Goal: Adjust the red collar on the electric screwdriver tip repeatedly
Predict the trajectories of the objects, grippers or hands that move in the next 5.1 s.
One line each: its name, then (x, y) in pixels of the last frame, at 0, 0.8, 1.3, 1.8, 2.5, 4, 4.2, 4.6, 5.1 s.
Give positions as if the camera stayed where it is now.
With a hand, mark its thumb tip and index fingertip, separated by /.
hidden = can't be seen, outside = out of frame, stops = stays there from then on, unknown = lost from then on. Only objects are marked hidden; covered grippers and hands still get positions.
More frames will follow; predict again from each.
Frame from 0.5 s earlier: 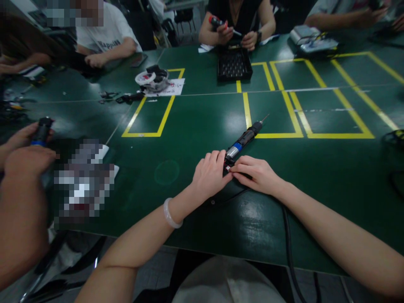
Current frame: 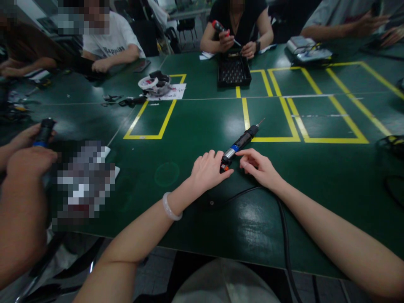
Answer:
black and blue corded electric screwdriver: (235, 148) (180, 134) (142, 124) (143, 123) (154, 128) (234, 149) stops
left hand: (231, 171)/(221, 159) (183, 151)/(170, 148) (152, 134)/(135, 132) (152, 136)/(136, 134) (157, 140)/(148, 141) (229, 176)/(227, 153) (229, 176)/(227, 154) (229, 178)/(227, 153) (232, 179)/(227, 152)
right hand: (241, 164)/(236, 156) (240, 164)/(235, 157) (240, 166)/(235, 158) (240, 166)/(234, 159) (239, 166)/(233, 160) (229, 165)/(235, 168) (230, 165)/(234, 168) (231, 178)/(226, 175) (233, 180)/(226, 175)

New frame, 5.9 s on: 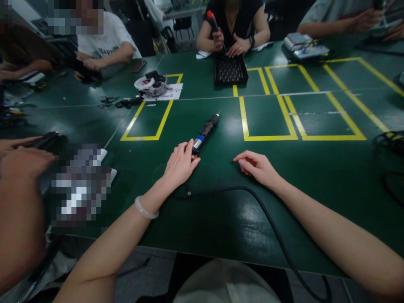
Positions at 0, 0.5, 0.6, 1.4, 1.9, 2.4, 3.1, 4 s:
black and blue corded electric screwdriver: (201, 138) (145, 124) (141, 123) (143, 125) (192, 139) (232, 149) stops
left hand: (198, 159)/(193, 140) (152, 136)/(140, 130) (148, 134)/(136, 130) (146, 136)/(139, 133) (192, 157)/(186, 144) (225, 169)/(224, 152) (227, 176)/(225, 152) (227, 175)/(224, 152)
right hand: (238, 161)/(234, 163) (237, 162)/(233, 165) (236, 163)/(233, 165) (236, 163)/(232, 165) (235, 161)/(236, 167) (230, 169)/(223, 164) (227, 168)/(232, 169) (230, 180)/(226, 179)

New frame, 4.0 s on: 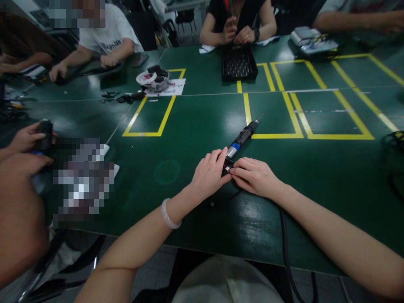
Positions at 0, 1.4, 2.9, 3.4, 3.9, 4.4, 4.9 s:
black and blue corded electric screwdriver: (236, 146) (141, 119) (186, 134) (232, 146) stops
left hand: (231, 173)/(228, 150) (148, 133)/(134, 127) (188, 150)/(180, 143) (228, 167)/(225, 151) (231, 175)/(227, 151) stops
right hand: (234, 178)/(230, 177) (242, 158)/(239, 160) (241, 156)/(240, 160) (234, 167)/(227, 162) (233, 164)/(238, 166) (233, 170)/(234, 167) (236, 176)/(231, 175)

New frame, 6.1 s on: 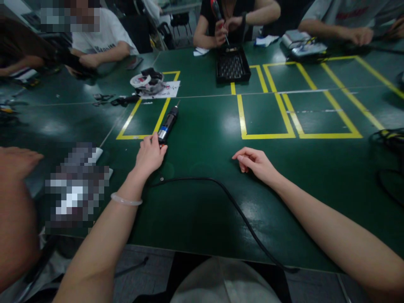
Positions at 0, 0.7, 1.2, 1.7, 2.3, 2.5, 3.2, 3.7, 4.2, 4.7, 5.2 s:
black and blue corded electric screwdriver: (164, 130) (136, 123) (139, 125) (176, 135) (230, 148) (229, 148) (227, 148) (228, 147) (228, 148) (228, 147) (191, 132)
left hand: (166, 147)/(157, 133) (144, 138)/(128, 129) (143, 137)/(136, 134) (179, 153)/(173, 142) (225, 171)/(223, 153) (228, 174)/(223, 153) (226, 176)/(221, 152) (224, 177)/(220, 153) (226, 177)/(220, 153) (224, 170)/(219, 149) (190, 151)/(183, 134)
right hand: (237, 157)/(233, 160) (235, 159)/(232, 162) (234, 159)/(232, 163) (232, 160)/(234, 166) (226, 171)/(226, 170) (226, 167)/(231, 170) (226, 175)/(225, 174) (229, 177)/(225, 176) (227, 177)/(227, 178) (236, 158)/(234, 161) (235, 159)/(233, 164)

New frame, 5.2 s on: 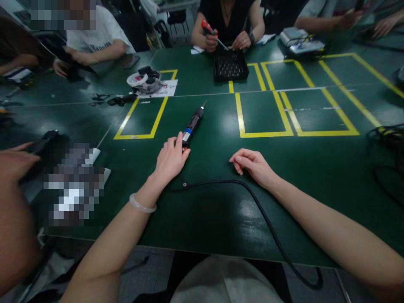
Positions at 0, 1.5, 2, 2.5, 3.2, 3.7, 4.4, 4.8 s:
black and blue corded electric screwdriver: (189, 131) (133, 122) (174, 136) (219, 143) stops
left hand: (189, 151)/(181, 133) (138, 133)/(130, 130) (177, 152)/(171, 139) (217, 164)/(216, 147) (221, 173)/(219, 150) (221, 173)/(219, 149) (225, 173)/(218, 149) (218, 168)/(217, 148)
right hand: (234, 158)/(231, 163) (231, 158)/(229, 163) (229, 157)/(233, 167) (224, 168)/(216, 163) (219, 164)/(225, 168) (220, 169)/(221, 166) (229, 176)/(219, 170) (233, 167)/(223, 164)

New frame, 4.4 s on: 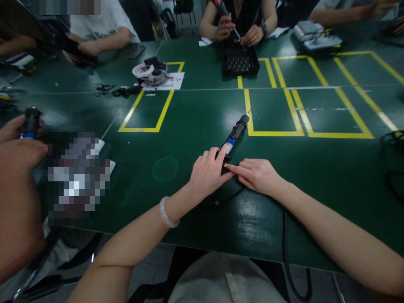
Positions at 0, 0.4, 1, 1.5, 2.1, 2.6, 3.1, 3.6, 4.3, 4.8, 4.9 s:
black and blue corded electric screwdriver: (231, 142) (230, 142) (185, 127) (140, 118) (135, 118) (152, 125) (207, 140) (232, 144) stops
left hand: (233, 171)/(227, 146) (225, 166)/(225, 145) (183, 146)/(177, 129) (145, 130)/(132, 119) (143, 131)/(130, 119) (157, 141)/(148, 129) (205, 160)/(203, 143) (229, 170)/(228, 147) (229, 171)/(227, 147) (233, 173)/(226, 147) (231, 170)/(226, 147)
right hand: (237, 174)/(226, 168) (241, 165)/(230, 162) (245, 154)/(239, 156) (244, 156)/(238, 157) (242, 157)/(237, 159) (240, 157)/(236, 160) (236, 162)/(232, 161) (229, 167)/(232, 168) (231, 170)/(227, 168) (234, 177)/(225, 171) (234, 176)/(225, 172)

